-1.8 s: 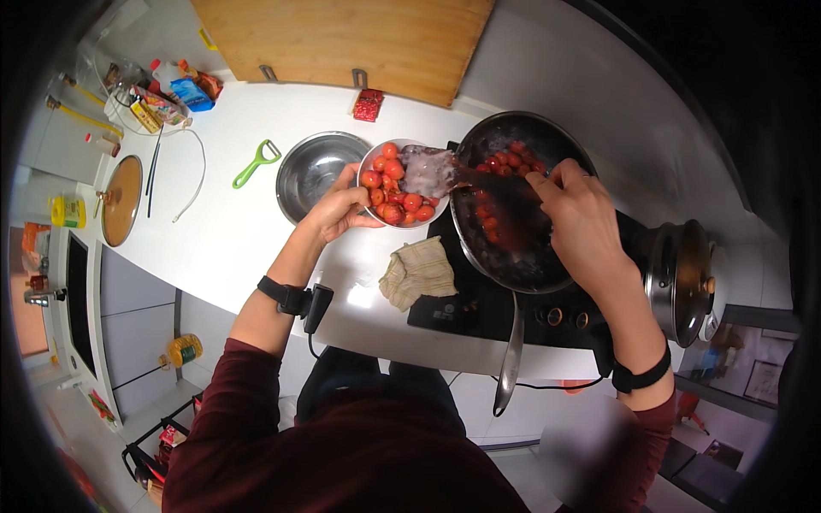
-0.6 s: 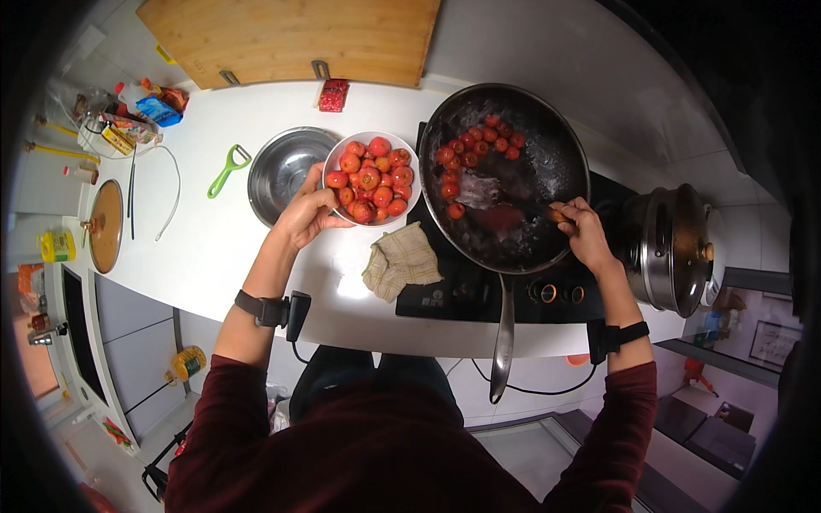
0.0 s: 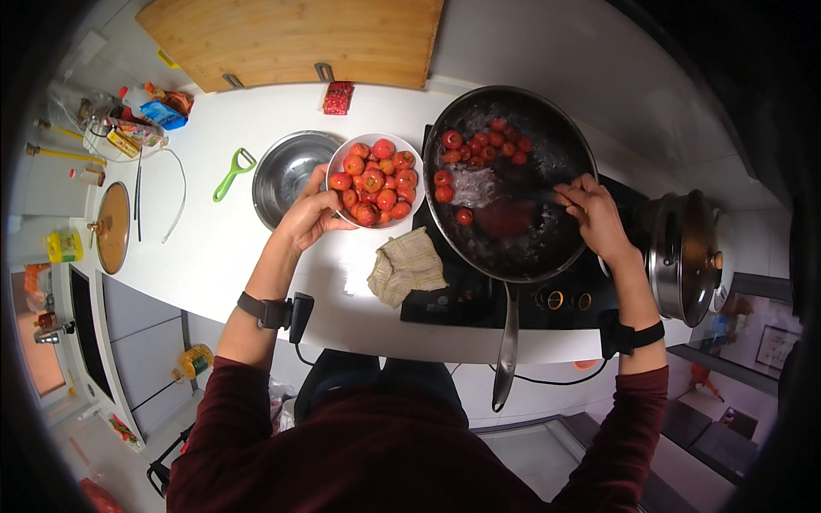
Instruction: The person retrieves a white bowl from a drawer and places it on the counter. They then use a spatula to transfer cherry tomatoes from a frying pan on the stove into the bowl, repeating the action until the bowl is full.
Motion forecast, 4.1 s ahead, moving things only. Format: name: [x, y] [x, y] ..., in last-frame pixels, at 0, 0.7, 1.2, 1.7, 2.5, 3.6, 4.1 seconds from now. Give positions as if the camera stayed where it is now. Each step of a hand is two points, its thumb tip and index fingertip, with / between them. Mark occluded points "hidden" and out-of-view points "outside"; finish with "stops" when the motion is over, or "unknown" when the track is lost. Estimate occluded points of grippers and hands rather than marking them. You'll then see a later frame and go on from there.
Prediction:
spatula with wooden handle: [505, 191] [506, 190] [463, 167] [515, 180] [516, 177] [494, 194] [477, 174]
right hand: [573, 210]/[559, 186] [562, 219]/[551, 194] [565, 190]/[538, 160] [582, 230]/[575, 201] [566, 218]/[559, 193] [544, 233]/[537, 208] [554, 214]/[540, 185]

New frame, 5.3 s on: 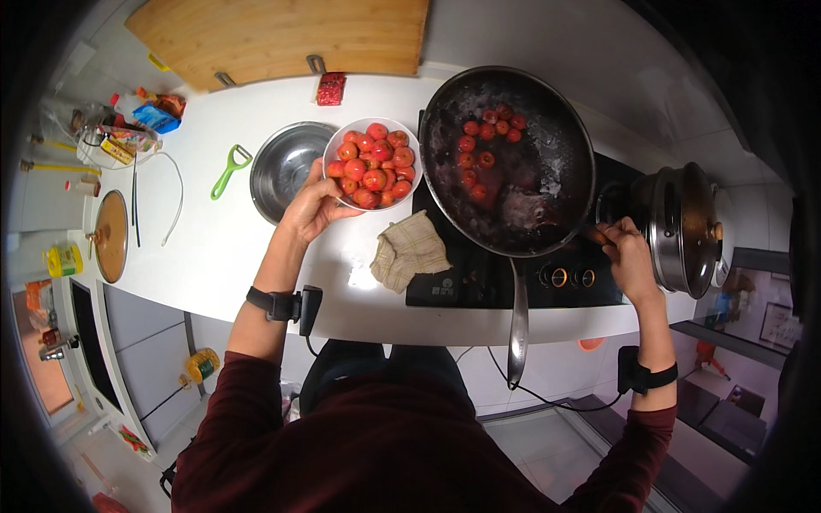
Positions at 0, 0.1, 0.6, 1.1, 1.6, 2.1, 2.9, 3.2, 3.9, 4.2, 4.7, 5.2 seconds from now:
spatula with wooden handle: [554, 219] [544, 215] [509, 174] [502, 172] [499, 179] [495, 170] [481, 150] [478, 153] [551, 175] [525, 170] [502, 155] [498, 155]
right hand: [609, 247]/[599, 224] [601, 243]/[591, 221] [576, 196]/[561, 173] [580, 191]/[559, 166] [561, 195]/[544, 174] [552, 193]/[538, 172] [580, 167]/[557, 138] [574, 174]/[555, 145] [603, 208]/[594, 184] [579, 199]/[568, 177] [553, 187]/[545, 164] [547, 189]/[540, 166]

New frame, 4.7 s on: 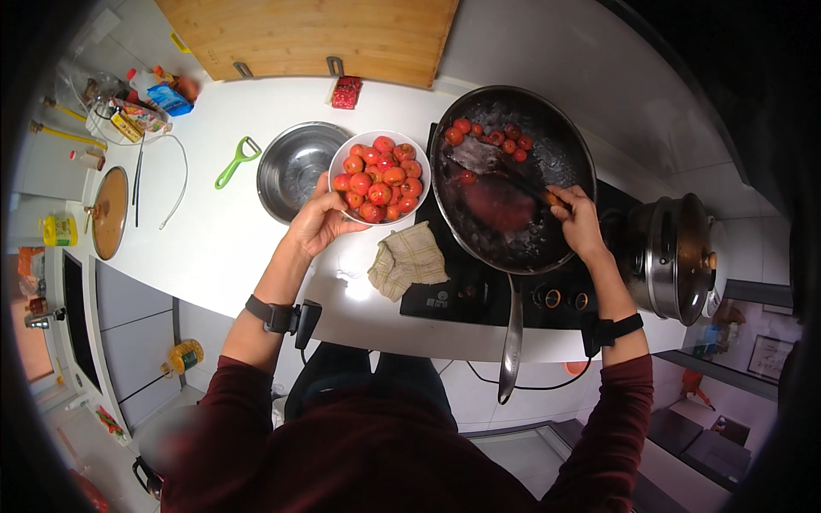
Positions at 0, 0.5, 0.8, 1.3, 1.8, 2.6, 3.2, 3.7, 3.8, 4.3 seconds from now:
spatula with wooden handle: [508, 174] [503, 174] [512, 176] [481, 185] [475, 181] [528, 196] [508, 181] [504, 179] [505, 178] [485, 150]
right hand: [555, 209]/[549, 186] [549, 211]/[544, 188] [557, 217]/[553, 193] [567, 223]/[552, 191] [579, 215]/[557, 178] [587, 226]/[576, 203] [565, 212]/[555, 186] [551, 215]/[544, 191] [553, 212]/[546, 188] [573, 183]/[556, 152]

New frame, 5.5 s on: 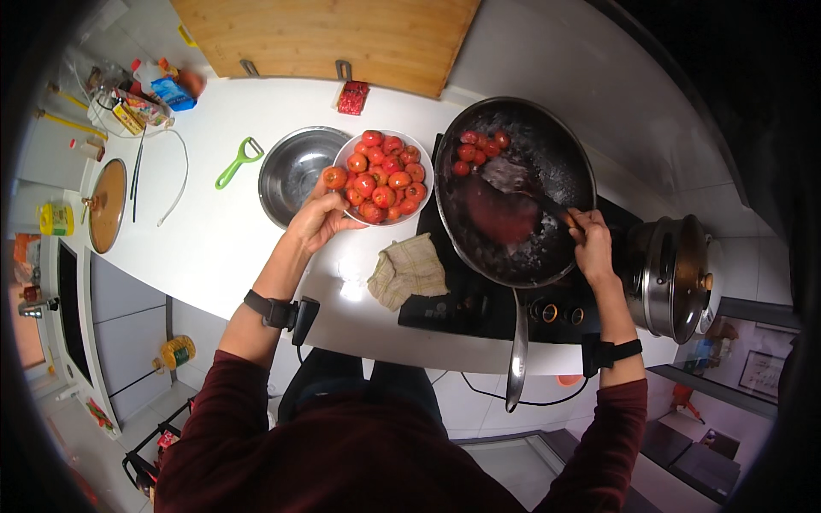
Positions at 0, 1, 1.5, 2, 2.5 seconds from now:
spatula with wooden handle: [531, 192] [501, 180] [500, 184] [508, 186] [485, 194]
right hand: [576, 232]/[570, 209] [544, 230]/[541, 204] [540, 233]/[538, 207] [548, 235]/[546, 210] [560, 238]/[549, 208]

